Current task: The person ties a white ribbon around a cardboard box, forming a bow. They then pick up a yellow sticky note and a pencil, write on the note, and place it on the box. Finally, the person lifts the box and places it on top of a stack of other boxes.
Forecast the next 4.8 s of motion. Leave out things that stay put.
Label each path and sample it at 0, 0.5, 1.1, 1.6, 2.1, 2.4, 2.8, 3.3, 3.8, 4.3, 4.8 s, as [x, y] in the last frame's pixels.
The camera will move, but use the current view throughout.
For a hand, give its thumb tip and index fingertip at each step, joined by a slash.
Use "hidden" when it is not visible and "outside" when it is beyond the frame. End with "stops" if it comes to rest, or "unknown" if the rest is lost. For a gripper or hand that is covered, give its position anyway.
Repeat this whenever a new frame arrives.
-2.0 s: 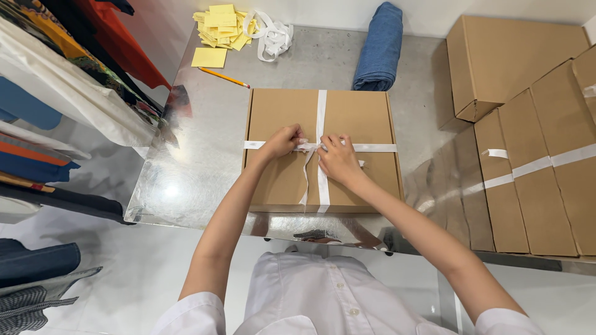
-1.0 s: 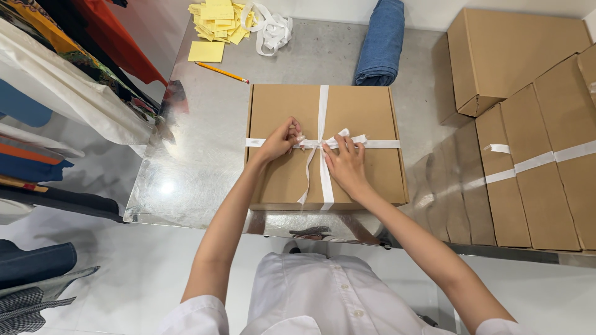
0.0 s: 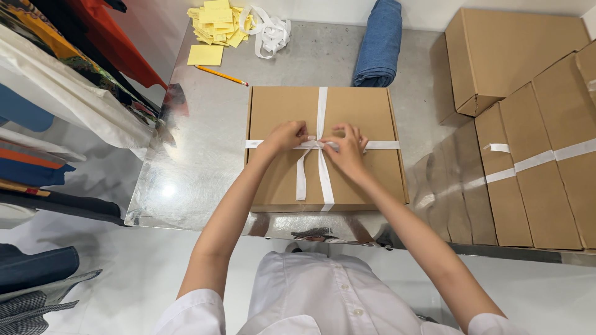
white ribbon with bow: [316, 144] [312, 144] [314, 145] [325, 145] stops
left hand: [308, 140]/[304, 138] [308, 136]/[305, 137] [302, 133]/[300, 136] [308, 128]/[306, 126] [325, 151]/[324, 145] [325, 148]/[322, 146] [329, 147]/[323, 146] [302, 142]/[296, 132] [297, 146]/[300, 139] [267, 142]/[263, 138] [161, 130]/[160, 129]
right hand: [324, 147]/[323, 142] [317, 146]/[321, 142] [322, 148]/[326, 144] [358, 153]/[363, 134] [353, 147]/[357, 146] [349, 150]/[352, 147] [343, 170]/[346, 169] [350, 160]/[354, 153] [356, 148]/[358, 150] [365, 125]/[368, 141] [265, 94]/[268, 101]

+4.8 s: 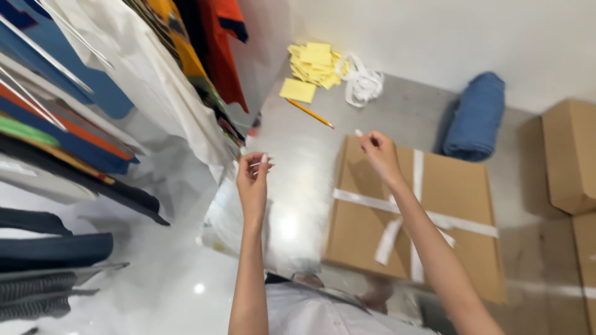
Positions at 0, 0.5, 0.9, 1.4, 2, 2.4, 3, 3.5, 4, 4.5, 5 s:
yellow pencil: [310, 113] [296, 101] [285, 108] [315, 95] [350, 96] [344, 99] [342, 101] [343, 103] [344, 105] [357, 132] [405, 177]
yellow sticky note: [316, 57] [316, 57] [316, 57] [316, 57] [316, 57] [316, 57] [309, 47] [310, 47] [307, 31] [324, 107] [367, 137]
left hand: [265, 157]/[263, 155] [227, 112]/[228, 110] [225, 90]/[227, 91] [265, 96]/[268, 97] [300, 88]/[300, 88] [301, 69]/[302, 61] [306, 61]/[301, 57] [307, 59]/[303, 54] [298, 45]/[294, 36] [310, 111]/[312, 110] [362, 147]/[345, 137]
right hand: [362, 139]/[363, 147] [301, 124]/[313, 107] [306, 125]/[298, 110] [294, 112]/[313, 91] [344, 83]/[337, 90] [337, 89]/[329, 89] [334, 92]/[327, 92] [335, 94]/[328, 94] [337, 95]/[330, 95] [338, 115]/[349, 120] [371, 152]/[388, 155]

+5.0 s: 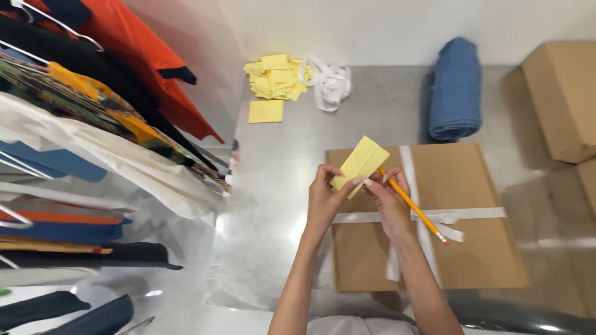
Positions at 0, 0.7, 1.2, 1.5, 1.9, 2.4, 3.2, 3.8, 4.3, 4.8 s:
yellow pencil: [413, 205] [524, 225] [507, 218] [505, 207] [477, 197] [507, 187] [477, 170] stops
yellow sticky note: [359, 166] [485, 203] [460, 193] [467, 202] [456, 183] [455, 177] stops
left hand: [357, 183]/[337, 176] [460, 208]/[463, 211] [425, 190]/[427, 193] [448, 185]/[450, 185] [433, 189]/[438, 179] [438, 196]/[436, 184] stops
right hand: [368, 181]/[387, 179] [470, 207]/[493, 199] [467, 205]/[490, 195] [473, 189]/[498, 188] [461, 172]/[482, 175] [491, 154]/[466, 172] [426, 171]/[435, 181] stops

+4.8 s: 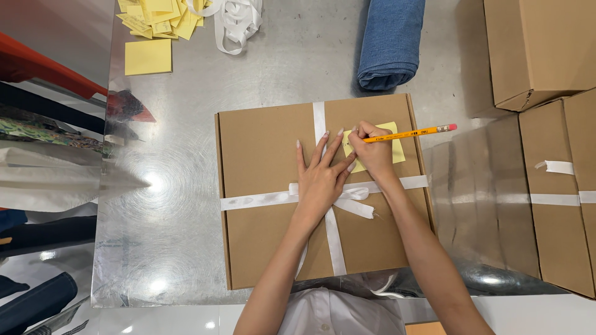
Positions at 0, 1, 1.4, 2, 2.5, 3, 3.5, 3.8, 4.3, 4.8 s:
yellow pencil: [404, 135] [404, 132] [408, 132] [423, 137] [414, 135] [414, 133] [420, 130] [413, 136] [418, 130] [419, 132]
right hand: [354, 133]/[360, 145] [356, 135]/[362, 147] [359, 134]/[366, 145] [368, 127]/[374, 140] [361, 127]/[368, 143] [363, 130]/[371, 143] [367, 129]/[374, 141] stops

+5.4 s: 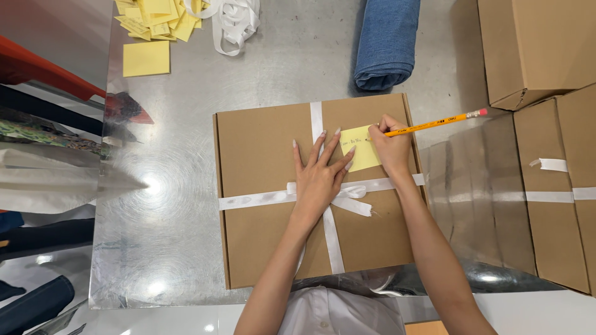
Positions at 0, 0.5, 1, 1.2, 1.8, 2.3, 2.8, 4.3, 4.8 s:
yellow pencil: [426, 126] [423, 132] [422, 132] [426, 131] [427, 131] [432, 127] [434, 132] [404, 133] [402, 136]
right hand: [375, 128]/[382, 138] [373, 125]/[380, 139] [374, 128]/[380, 140] [376, 128]/[381, 139] [379, 128]/[383, 139] [382, 127]/[388, 138] [385, 124]/[390, 137] [352, 136]/[359, 148] [349, 136]/[357, 149]

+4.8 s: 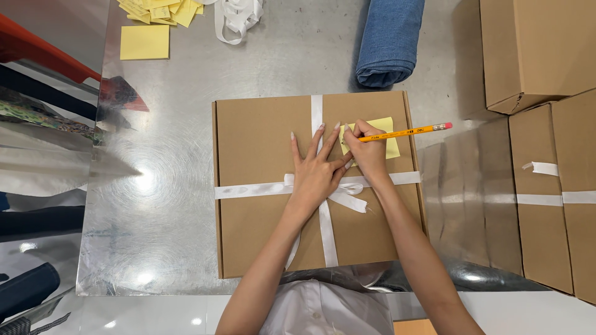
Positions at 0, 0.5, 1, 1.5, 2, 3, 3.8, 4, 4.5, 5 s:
yellow pencil: [400, 133] [401, 134] [407, 134] [408, 131] [422, 130] [413, 131] [416, 133] [414, 133] [426, 133] [424, 132]
right hand: [348, 131]/[355, 144] [352, 133]/[359, 145] [355, 132]/[363, 144] [357, 133]/[364, 144] [369, 129]/[376, 141] [360, 131]/[367, 143] [365, 131]/[372, 142] [364, 132]/[372, 143] [370, 129]/[378, 141] [371, 127]/[379, 140]

